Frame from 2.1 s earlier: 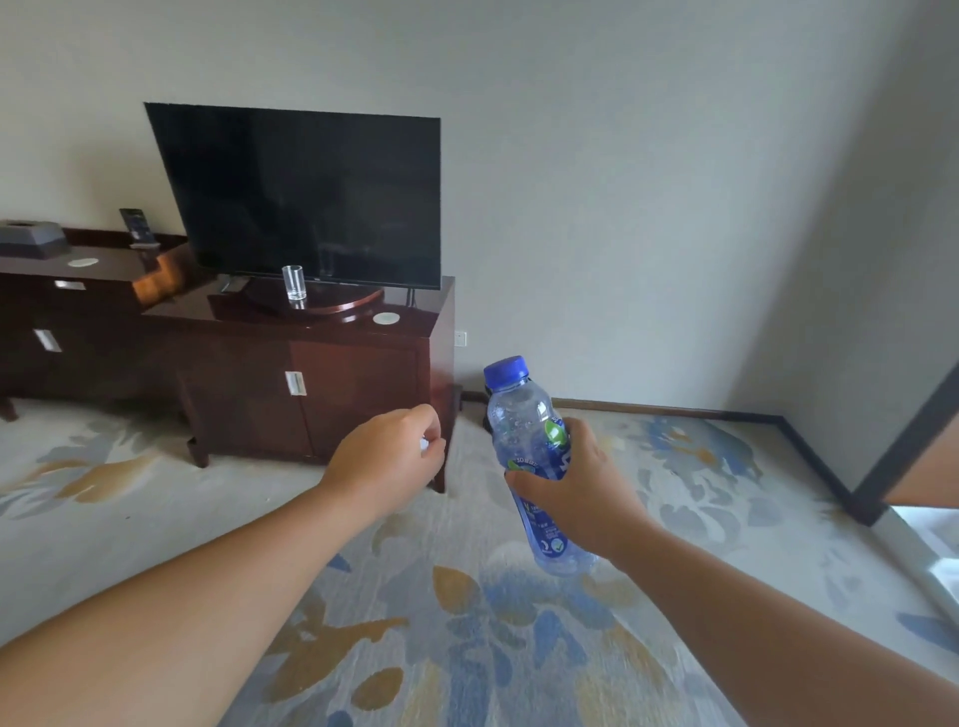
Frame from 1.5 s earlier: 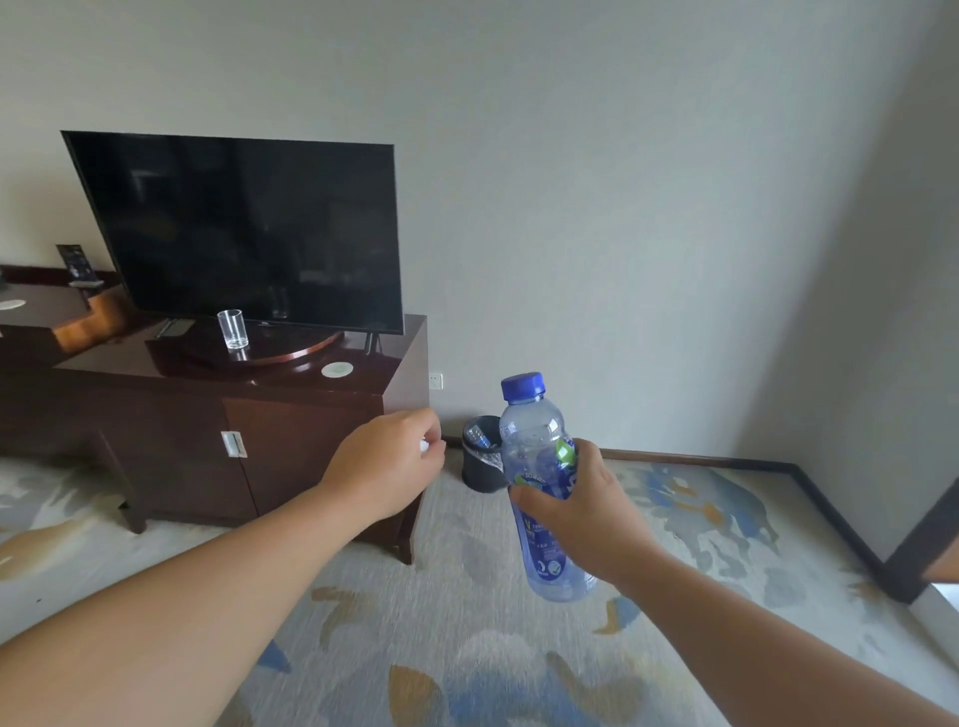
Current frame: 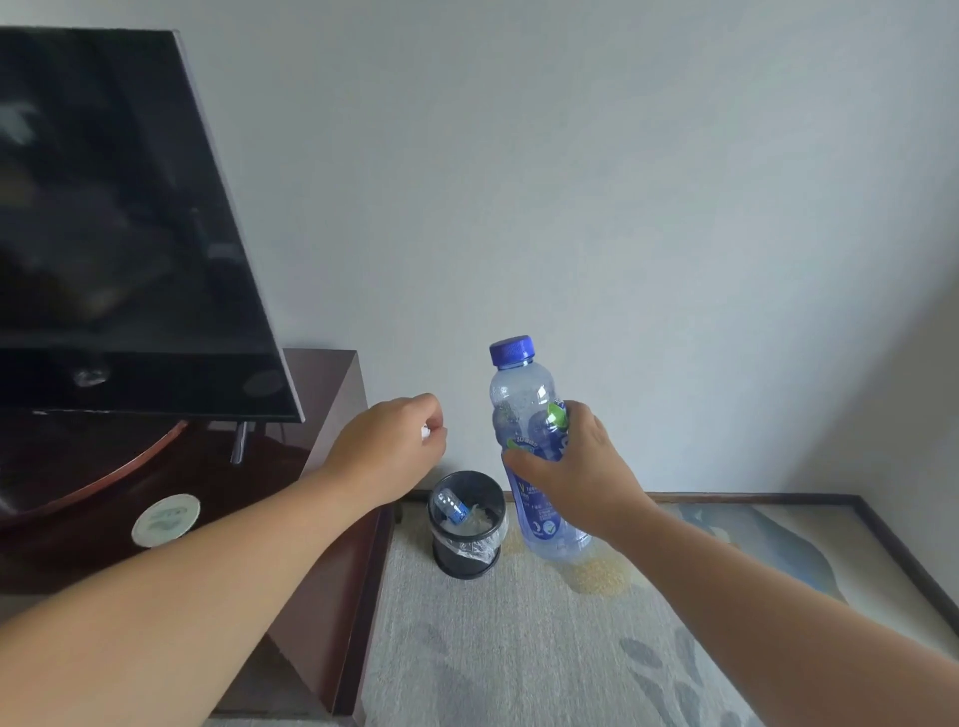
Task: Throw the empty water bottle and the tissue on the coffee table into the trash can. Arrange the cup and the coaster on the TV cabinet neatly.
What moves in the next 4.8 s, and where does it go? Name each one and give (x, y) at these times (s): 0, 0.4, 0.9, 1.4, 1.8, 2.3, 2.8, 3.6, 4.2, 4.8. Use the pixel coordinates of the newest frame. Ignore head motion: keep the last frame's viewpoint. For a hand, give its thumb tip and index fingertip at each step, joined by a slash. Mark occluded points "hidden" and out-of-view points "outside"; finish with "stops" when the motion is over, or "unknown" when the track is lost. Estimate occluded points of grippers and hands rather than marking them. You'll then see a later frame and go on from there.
plastic bottle with blue cap: (535, 447) (525, 391) (495, 368) (493, 410) (481, 468) (479, 497) (463, 502) stops
crumpled white tissue: (426, 433) (452, 378) (446, 352) (457, 413) (456, 476) hidden hidden hidden hidden hidden
left hand: (440, 419)/(434, 422) (462, 366)/(457, 369) (455, 343)/(450, 349) (455, 416)/(460, 407) (456, 478)/(455, 472) (459, 500)/(449, 492) (458, 465)/(449, 456) (473, 348)/(465, 333) (462, 263)/(453, 239) (458, 254)/(436, 221)
right hand: (508, 448)/(546, 412) (505, 382)/(531, 356) (478, 356)/(498, 341) (482, 403)/(495, 388) (476, 464)/(483, 447) (483, 501)/(483, 477) (482, 452)/(487, 442) (493, 336)/(493, 327) (489, 254)/(493, 243) (476, 234)/(471, 216)

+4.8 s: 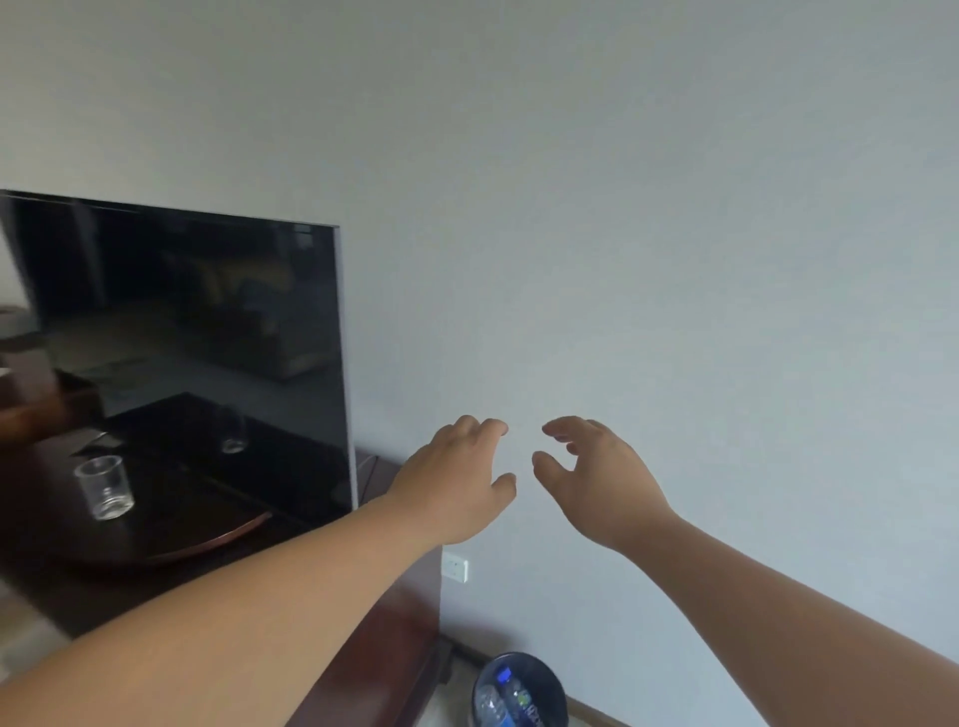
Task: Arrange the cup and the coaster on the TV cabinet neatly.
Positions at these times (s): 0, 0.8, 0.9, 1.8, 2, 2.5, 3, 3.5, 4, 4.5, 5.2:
round white coaster with green logo: hidden (209, 614) (209, 614) (209, 614) (209, 614) (209, 614) (209, 614) (209, 614) (209, 613) (217, 619) (196, 576)
left hand: (512, 463)/(503, 416) outside outside (52, 513)/(55, 473) (85, 502)/(90, 466) (114, 461)/(136, 431) (151, 521)/(176, 496) (164, 579)/(187, 553) (167, 579)/(189, 556) (169, 581)/(190, 558) (162, 559)/(183, 535)
right hand: (536, 447)/(543, 419) (92, 483)/(125, 440) (30, 494)/(72, 447) (129, 481)/(148, 455) (142, 480)/(162, 459) (143, 454)/(173, 437) (182, 527)/(211, 513) (200, 598)/(228, 583) (206, 603)/(241, 582) (210, 615)/(248, 591) (205, 563)/(208, 559)

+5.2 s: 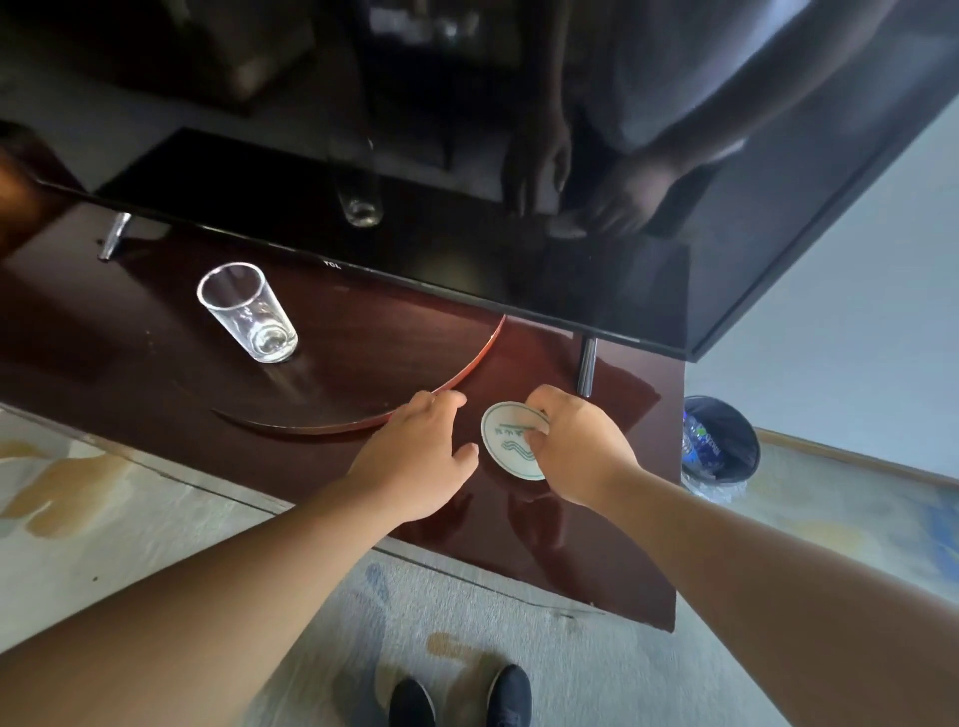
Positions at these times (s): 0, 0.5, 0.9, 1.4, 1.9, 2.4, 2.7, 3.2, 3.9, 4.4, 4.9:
clear drinking glass: (250, 313) (250, 313) (250, 313) (250, 313) (250, 313) (250, 313) (250, 313) (249, 308) (237, 301) outside outside
round white coaster with green logo: (518, 441) (469, 367) (412, 347) (301, 308) (239, 310) (279, 296) (307, 315) (326, 328) (319, 315) (119, 205) outside
left hand: (477, 435)/(465, 387) (389, 365)/(366, 298) (320, 349)/(288, 278) (182, 314)/(179, 248) (106, 307)/(121, 244) (146, 306)/(137, 232) (195, 325)/(177, 250) (252, 347)/(247, 284) (253, 329)/(238, 273) (27, 246)/outside outside
right hand: (536, 426)/(531, 418) (483, 343)/(475, 327) (419, 320)/(410, 303) (303, 285)/(299, 270) (243, 292)/(237, 279) (281, 280)/(275, 266) (311, 297)/(308, 286) (331, 315)/(327, 306) (325, 303)/(319, 293) (116, 166)/(114, 168) outside

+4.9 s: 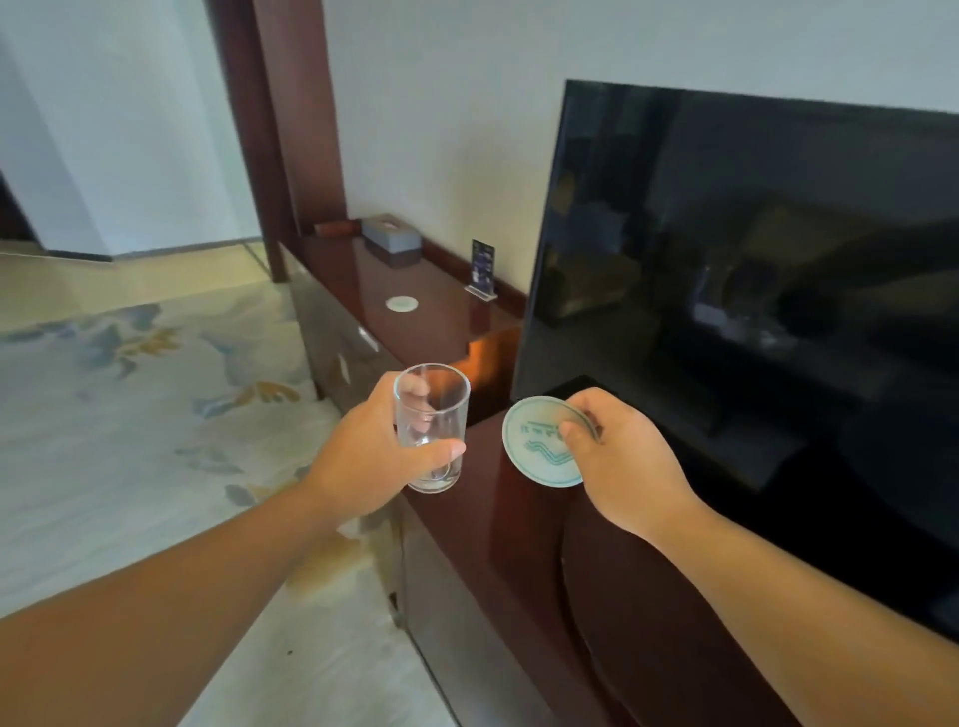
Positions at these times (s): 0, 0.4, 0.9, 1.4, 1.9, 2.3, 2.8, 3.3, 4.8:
clear drinking glass: (432, 427) (213, 357) (173, 296) (185, 241) (183, 204) (240, 196) (309, 192) (350, 193) (422, 228)
round white coaster with green logo: (548, 441) (334, 360) (270, 300) (257, 250) (246, 225) (291, 215) (347, 212) (378, 215) (447, 267)
left hand: (463, 448)/(432, 394) (246, 373)/(225, 328) (202, 308)/(181, 278) (208, 251)/(190, 228) (199, 214)/(198, 197) (249, 201)/(255, 193) (315, 199)/(321, 191) (350, 196)/(366, 194) (421, 232)/(433, 233)
right hand: (563, 418)/(559, 421) (344, 337)/(341, 341) (275, 283)/(275, 283) (259, 236)/(260, 235) (250, 212)/(251, 211) (296, 200)/(296, 203) (353, 200)/(350, 204) (384, 207)/(378, 207) (447, 272)/(445, 264)

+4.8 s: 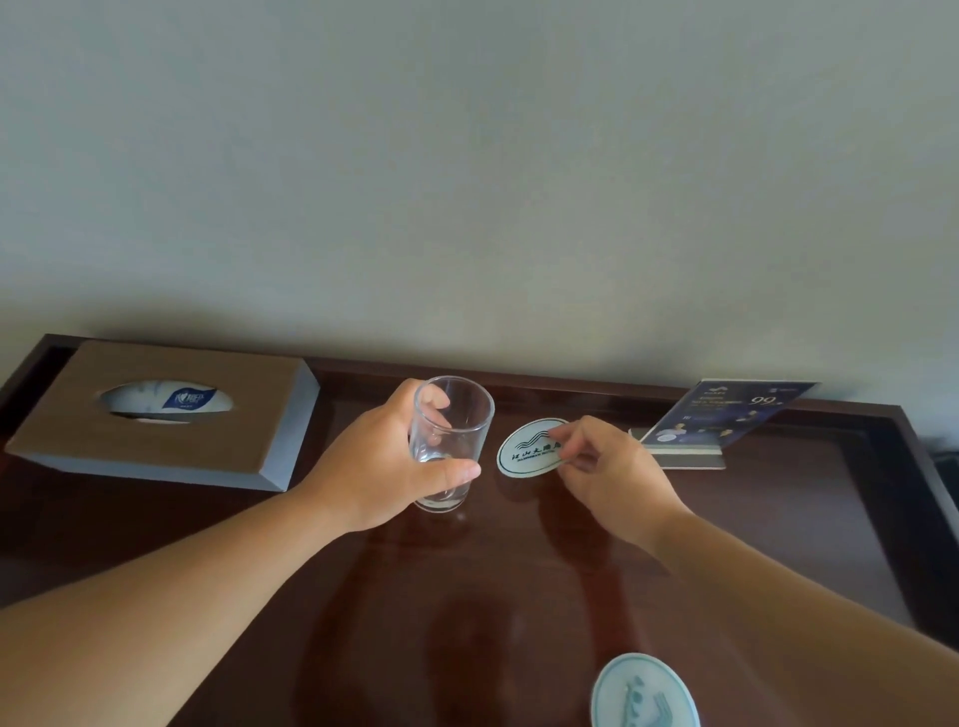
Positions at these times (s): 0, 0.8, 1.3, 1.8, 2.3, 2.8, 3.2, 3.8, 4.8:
clear drinking glass: (448, 442) (437, 438) (429, 443) (429, 446) (464, 437) (546, 416) (563, 417) stops
left hand: (478, 470)/(454, 404) (464, 463)/(443, 401) (454, 465)/(435, 405) (455, 468)/(436, 408) (490, 468)/(471, 405) (570, 452)/(547, 382) (586, 446)/(563, 380) (587, 451)/(558, 377) (605, 666)/(582, 539)
right hand: (564, 470)/(564, 465) (514, 490)/(532, 424) (517, 467)/(542, 419) (522, 466)/(547, 417) (548, 469)/(567, 422) (604, 465)/(618, 422) (624, 479)/(635, 436) (626, 485)/(636, 441) (694, 673)/(698, 623)

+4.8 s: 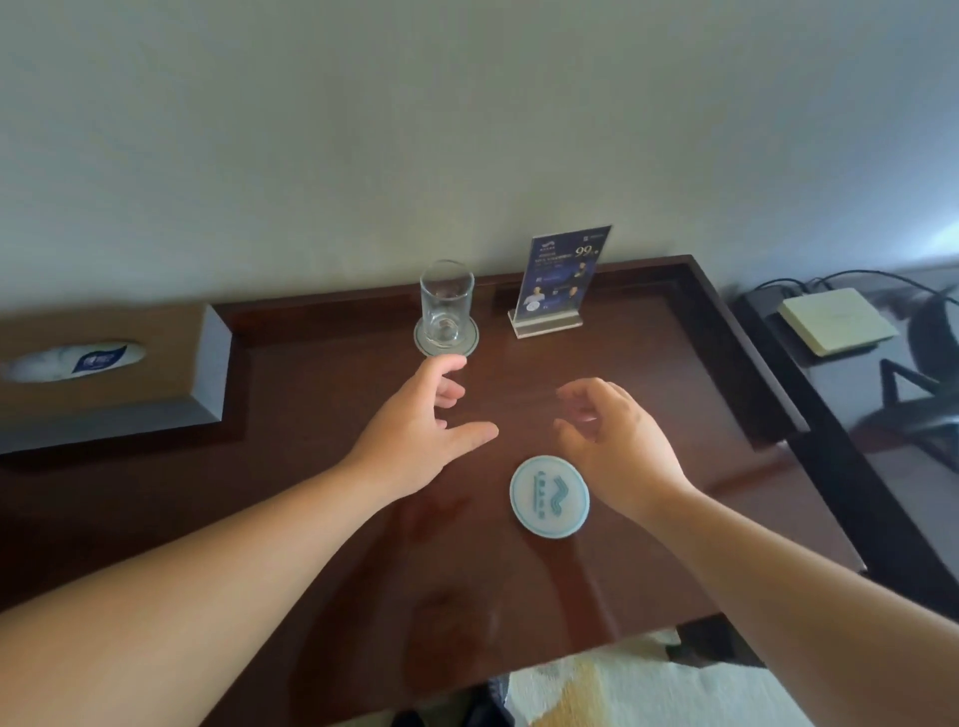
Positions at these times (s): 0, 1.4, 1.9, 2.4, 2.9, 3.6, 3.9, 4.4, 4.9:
round white coaster with green logo: (548, 496) (538, 502) (474, 432) (377, 404) (303, 379) (353, 350) (354, 350) (361, 346) (362, 345)
left hand: (494, 426)/(466, 356) (474, 494)/(457, 425) (410, 443)/(384, 369) (327, 394)/(336, 389) (266, 373)/(278, 378) (327, 348)/(323, 333) (354, 374)/(328, 327) (363, 365)/(336, 325) (363, 366)/(338, 327)
right hand: (555, 418)/(556, 392) (561, 470)/(554, 470) (480, 392)/(492, 402) (407, 371)/(369, 353) (393, 378)/(382, 368) (422, 377)/(412, 371) (387, 381)/(389, 358) (361, 384)/(379, 338) (362, 384)/(375, 341)

